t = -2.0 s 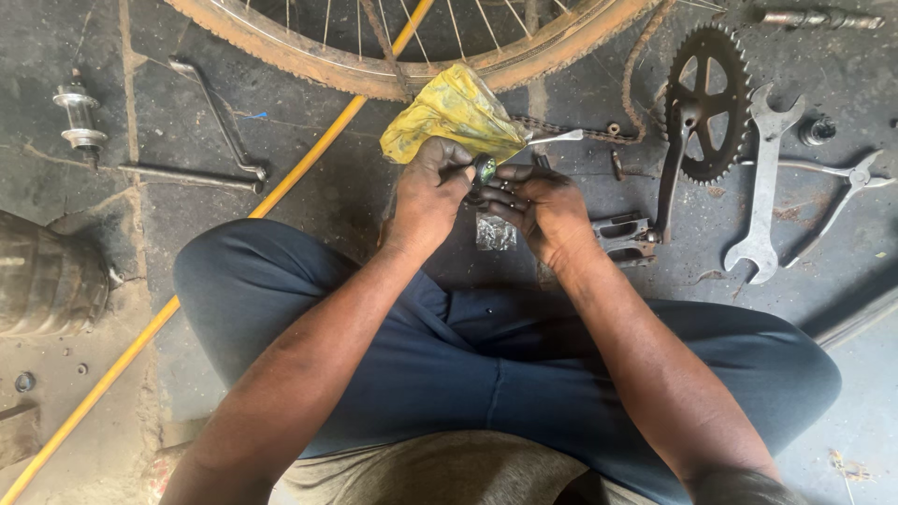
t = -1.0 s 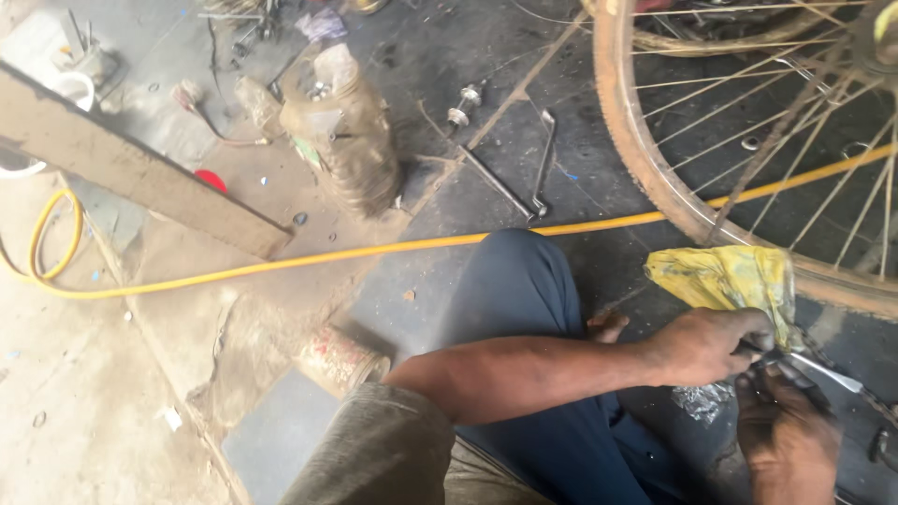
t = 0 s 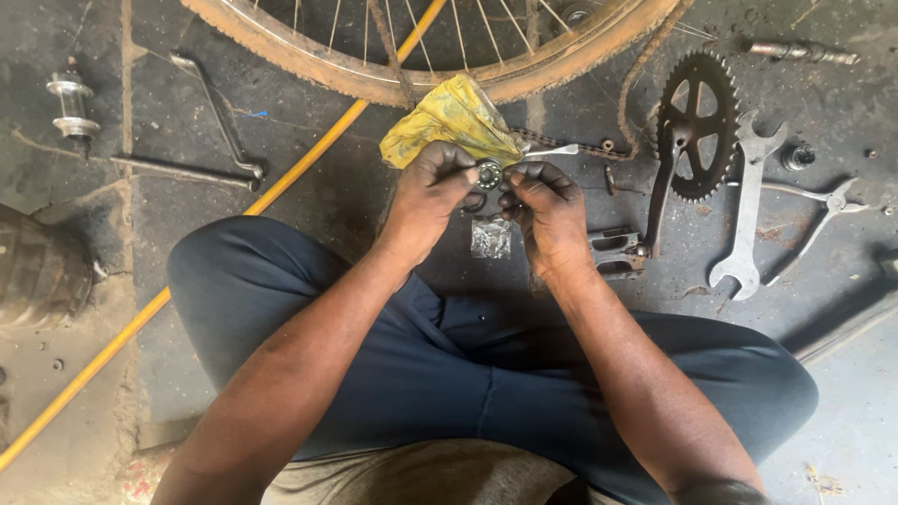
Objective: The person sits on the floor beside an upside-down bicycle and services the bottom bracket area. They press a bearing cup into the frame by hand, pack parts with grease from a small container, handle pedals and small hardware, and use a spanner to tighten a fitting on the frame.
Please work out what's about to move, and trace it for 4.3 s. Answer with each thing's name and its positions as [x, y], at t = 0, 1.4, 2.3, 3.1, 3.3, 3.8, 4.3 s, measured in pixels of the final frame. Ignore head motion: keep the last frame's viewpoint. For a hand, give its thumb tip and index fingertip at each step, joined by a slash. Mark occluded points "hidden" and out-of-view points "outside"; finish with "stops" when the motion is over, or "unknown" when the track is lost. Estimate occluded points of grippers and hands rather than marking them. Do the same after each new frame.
threaded metal bearing cup: [488, 174] hidden outside outside outside outside outside
loose steel ball bearings: hidden [456, 224] [475, 228] [472, 229] [475, 231] [451, 223] hidden
left hand: [473, 172]/[470, 167] [436, 179]/[471, 196] [466, 183]/[498, 205] [469, 184]/[501, 206] [467, 189]/[500, 210] [449, 170]/[487, 199] [475, 172]/[496, 190]
right hand: [516, 177]/[514, 173] [557, 151]/[553, 139] outside [884, 1]/outside [881, 3]/outside outside outside

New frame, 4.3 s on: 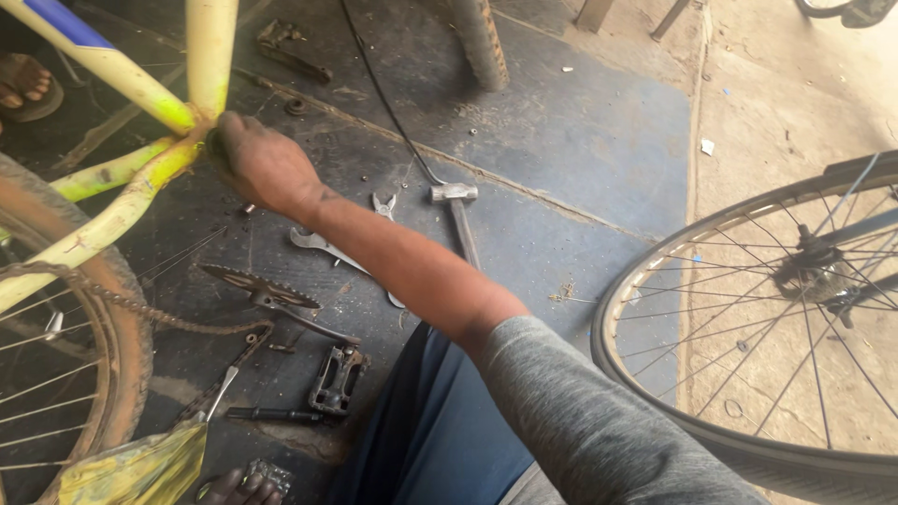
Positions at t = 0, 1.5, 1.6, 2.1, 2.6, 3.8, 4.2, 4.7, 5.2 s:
threaded metal bearing cup: [215, 144] hidden [250, 134] [252, 136] [257, 134] [251, 135] stops
left hand: [222, 450]/[254, 433] [234, 496]/[277, 462] [231, 490]/[276, 456] [228, 484]/[275, 451] [227, 481]/[276, 450] [229, 478]/[278, 449] [229, 478]/[276, 447] [231, 478]/[276, 447] [236, 483]/[281, 451]
right hand: [209, 147]/[224, 130] [253, 149]/[227, 126] [255, 149]/[252, 124] [266, 149]/[259, 130] [246, 151]/[265, 128] [261, 150]/[257, 123] [263, 157]/[252, 122] [253, 152]/[253, 122] [265, 150]/[250, 119]

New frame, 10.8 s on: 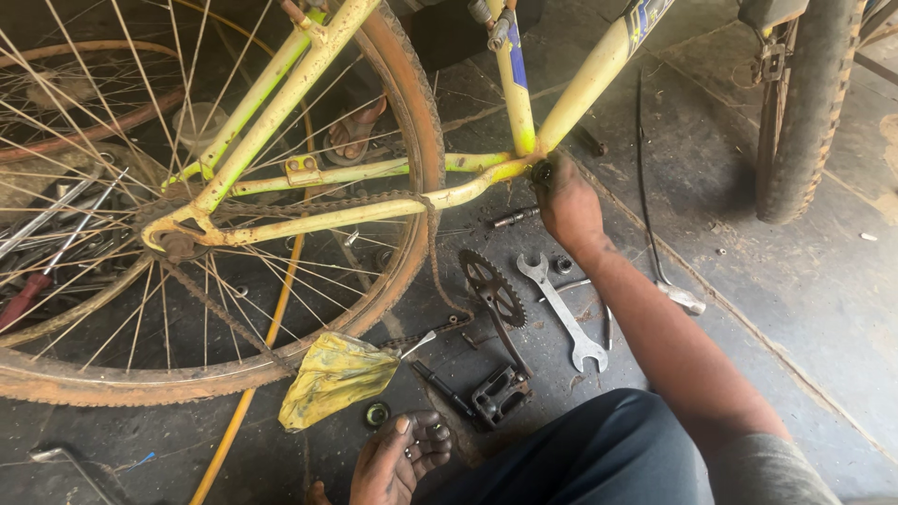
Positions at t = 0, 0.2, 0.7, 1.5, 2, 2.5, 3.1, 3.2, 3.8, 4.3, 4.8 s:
right hand: [538, 186]/[552, 164] [532, 184]/[555, 174] [531, 169]/[552, 173] [541, 183]/[546, 169] [541, 167]/[546, 187] [535, 172]/[549, 174] [540, 166]/[546, 185] [550, 156]/[540, 191] [544, 157]/[539, 180] [538, 161]/[541, 179] [551, 154]/[531, 192]

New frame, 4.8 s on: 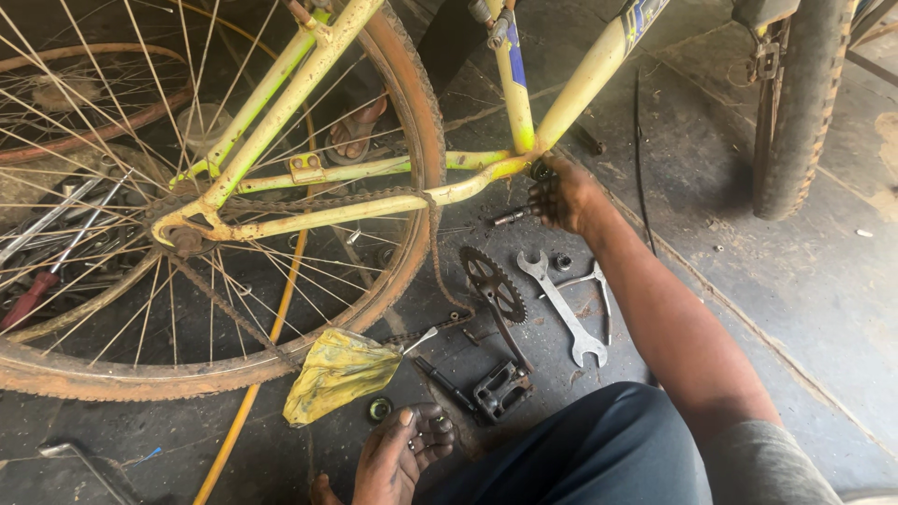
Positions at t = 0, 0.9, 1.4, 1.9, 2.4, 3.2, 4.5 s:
loose steel ball bearings: [415, 440] [417, 440] [417, 442] [430, 453] [426, 447] [423, 449] [413, 454]
left hand: [402, 409]/[434, 411] [405, 410]/[436, 410] [400, 419]/[431, 412] [417, 429]/[450, 426] [414, 426]/[445, 421] [411, 425]/[441, 420] [400, 428]/[436, 425]
right hand: [550, 152]/[531, 190] [530, 180]/[559, 172] [520, 189]/[548, 192] [548, 171]/[562, 163] [553, 177]/[569, 168] [531, 174]/[552, 189] [536, 170]/[555, 172]

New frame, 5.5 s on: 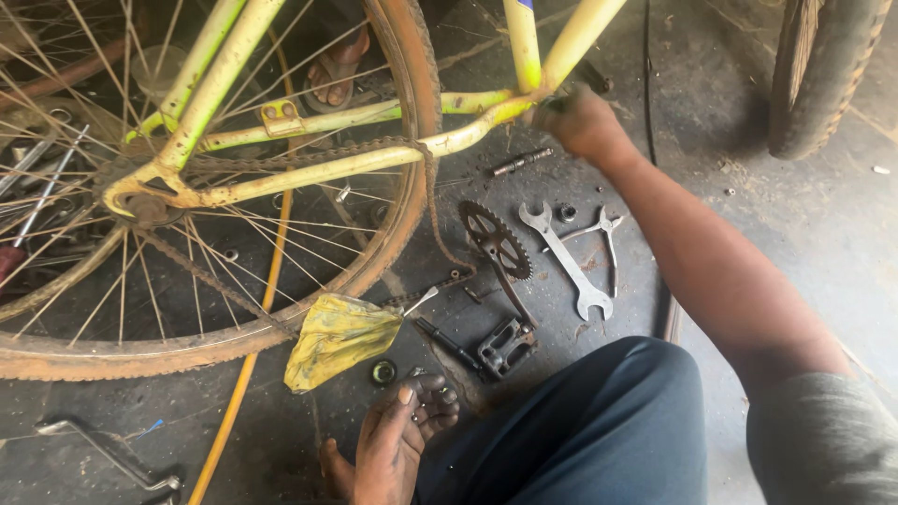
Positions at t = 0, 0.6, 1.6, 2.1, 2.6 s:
right hand: [530, 107]/[557, 112] [532, 103]/[543, 129] [535, 113]/[549, 124] [536, 112]/[555, 105] [529, 120]/[546, 108]

